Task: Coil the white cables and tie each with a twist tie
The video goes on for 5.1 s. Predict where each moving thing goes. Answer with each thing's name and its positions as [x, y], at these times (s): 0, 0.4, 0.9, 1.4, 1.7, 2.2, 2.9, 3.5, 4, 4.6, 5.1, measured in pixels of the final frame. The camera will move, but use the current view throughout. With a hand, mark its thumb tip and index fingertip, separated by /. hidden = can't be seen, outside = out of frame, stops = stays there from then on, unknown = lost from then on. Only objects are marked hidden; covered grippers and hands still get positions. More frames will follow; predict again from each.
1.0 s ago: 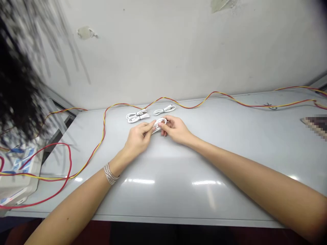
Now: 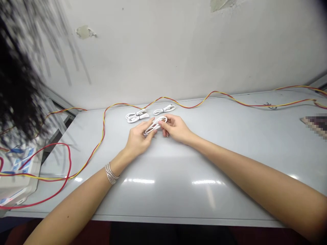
white USB cable: [155, 125] [157, 124] [147, 117] [153, 119] [156, 121] [156, 122] [159, 134] [157, 132] [154, 132] [155, 127] [156, 130]
black twist tie: hidden hidden [163, 124] [153, 128] [155, 128] [156, 128] [157, 129] [157, 125] [153, 127] [152, 126] [153, 132]
left hand: [156, 130]/[156, 118] [154, 129]/[157, 124] [146, 121]/[149, 124] [151, 124]/[155, 125] [153, 126]/[158, 121] [151, 123]/[150, 134] [158, 131]/[159, 132] [156, 128]/[156, 127] [156, 127]/[153, 128] [154, 126]/[150, 127] [157, 128]/[153, 127]
right hand: [156, 122]/[160, 124] [155, 122]/[161, 124] [166, 119]/[167, 117] [158, 127]/[159, 128] [157, 127]/[159, 129] [157, 128]/[156, 127] [157, 129]/[160, 131] [157, 130]/[156, 123] [158, 128]/[154, 127] [155, 127]/[154, 124] [155, 130]/[156, 130]

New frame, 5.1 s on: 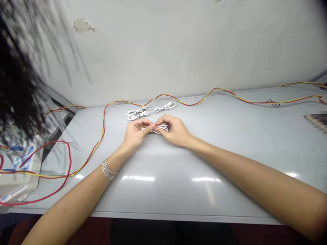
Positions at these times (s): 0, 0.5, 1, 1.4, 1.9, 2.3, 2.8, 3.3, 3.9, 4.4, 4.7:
white USB cable: [156, 128] [156, 130] [155, 132] [154, 135] [153, 132] [154, 126] [154, 127] [146, 125] [144, 121] hidden hidden
white USB cable: [165, 108] [165, 108] [165, 108] [165, 108] [165, 108] [165, 108] [165, 108] [165, 108] [165, 112] [150, 122] [152, 124]
black twist tie: [153, 129] [154, 129] [154, 131] [154, 134] [155, 128] [155, 128] [156, 126] [146, 125] hidden hidden hidden
black twist tie: [164, 108] [164, 108] [164, 108] [164, 108] [164, 108] [164, 108] [164, 108] [164, 108] [163, 112] [151, 121] [154, 122]
left hand: [158, 125]/[153, 125] [158, 125]/[155, 124] [156, 126]/[157, 125] [159, 130]/[157, 136] [157, 128]/[156, 127] [159, 132]/[156, 122] [158, 128]/[156, 126] [141, 126]/[148, 117] [142, 125]/[146, 118] [157, 123]/[154, 119] [157, 126]/[155, 121]
right hand: [156, 128]/[156, 127] [157, 128]/[155, 127] [157, 129]/[157, 129] [159, 129]/[157, 133] [160, 127]/[158, 131] [157, 125]/[159, 125] [156, 124]/[160, 123] [169, 117]/[165, 107] [172, 114]/[168, 110] [158, 125]/[158, 121] [160, 125]/[153, 122]

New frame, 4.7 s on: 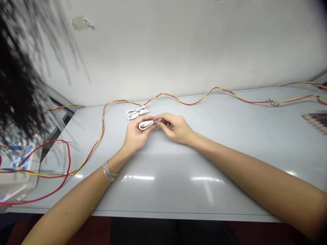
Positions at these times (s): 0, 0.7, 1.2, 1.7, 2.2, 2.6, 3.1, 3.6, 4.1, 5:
black twist tie: [154, 121] [157, 118] [155, 121] [154, 123] [154, 120] [161, 111] [170, 110] [173, 109] stops
left hand: [157, 125]/[155, 120] [160, 130]/[158, 117] [158, 123]/[156, 116] [155, 118]/[155, 129] [155, 117]/[156, 125] [157, 122]/[156, 124] [156, 123]/[156, 125] [156, 122]/[156, 115] [156, 124]/[153, 117] [155, 125]/[147, 114]
right hand: [159, 124]/[153, 122] [163, 120]/[157, 120] [163, 123]/[157, 125] [162, 124]/[154, 127] [158, 126]/[157, 125] [165, 113]/[167, 115] [169, 111]/[174, 110] [157, 119]/[159, 119] [157, 124]/[158, 123] [157, 123]/[161, 112]

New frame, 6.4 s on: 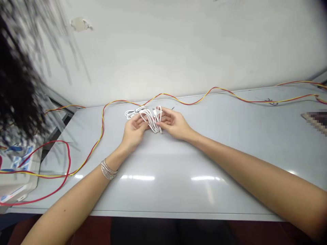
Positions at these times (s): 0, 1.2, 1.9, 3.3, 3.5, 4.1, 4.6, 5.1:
left hand: [154, 121]/[151, 114] [152, 121]/[148, 115] [152, 122]/[144, 114] unknown
right hand: [156, 125]/[154, 110] [158, 128]/[157, 127] [156, 124]/[150, 118] [155, 121]/[152, 120] [156, 120]/[154, 121] [153, 123]/[152, 119] [156, 124]/[154, 120] [160, 119]/[158, 117]

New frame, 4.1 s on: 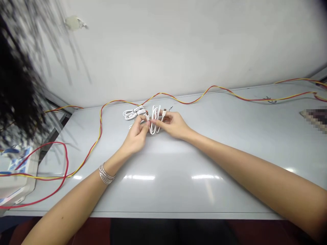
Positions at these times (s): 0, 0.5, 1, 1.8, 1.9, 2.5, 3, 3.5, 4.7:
left hand: [154, 122]/[149, 123] [149, 119]/[143, 120] [145, 116]/[141, 118] [149, 122]/[148, 119] [149, 122]/[147, 119] [147, 123]/[146, 119] [154, 126]/[149, 123] [147, 126]/[151, 118] [151, 122]/[146, 117]
right hand: [151, 123]/[150, 119] [155, 123]/[152, 120] [158, 119]/[156, 117] [154, 124]/[150, 119] [153, 124]/[150, 119] [154, 124]/[151, 121] [152, 126]/[151, 122] [158, 116]/[158, 116] [155, 126]/[152, 126]

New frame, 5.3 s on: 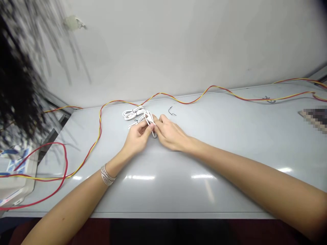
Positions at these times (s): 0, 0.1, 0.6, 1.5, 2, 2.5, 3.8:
left hand: [157, 124]/[157, 126] [156, 124]/[157, 127] [157, 125]/[157, 131] [157, 128]/[156, 134] [158, 132]/[159, 131] unknown
right hand: [153, 126]/[150, 122] [154, 125]/[151, 128] [152, 125]/[148, 121] [150, 128]/[149, 120] [154, 120]/[156, 123] stops

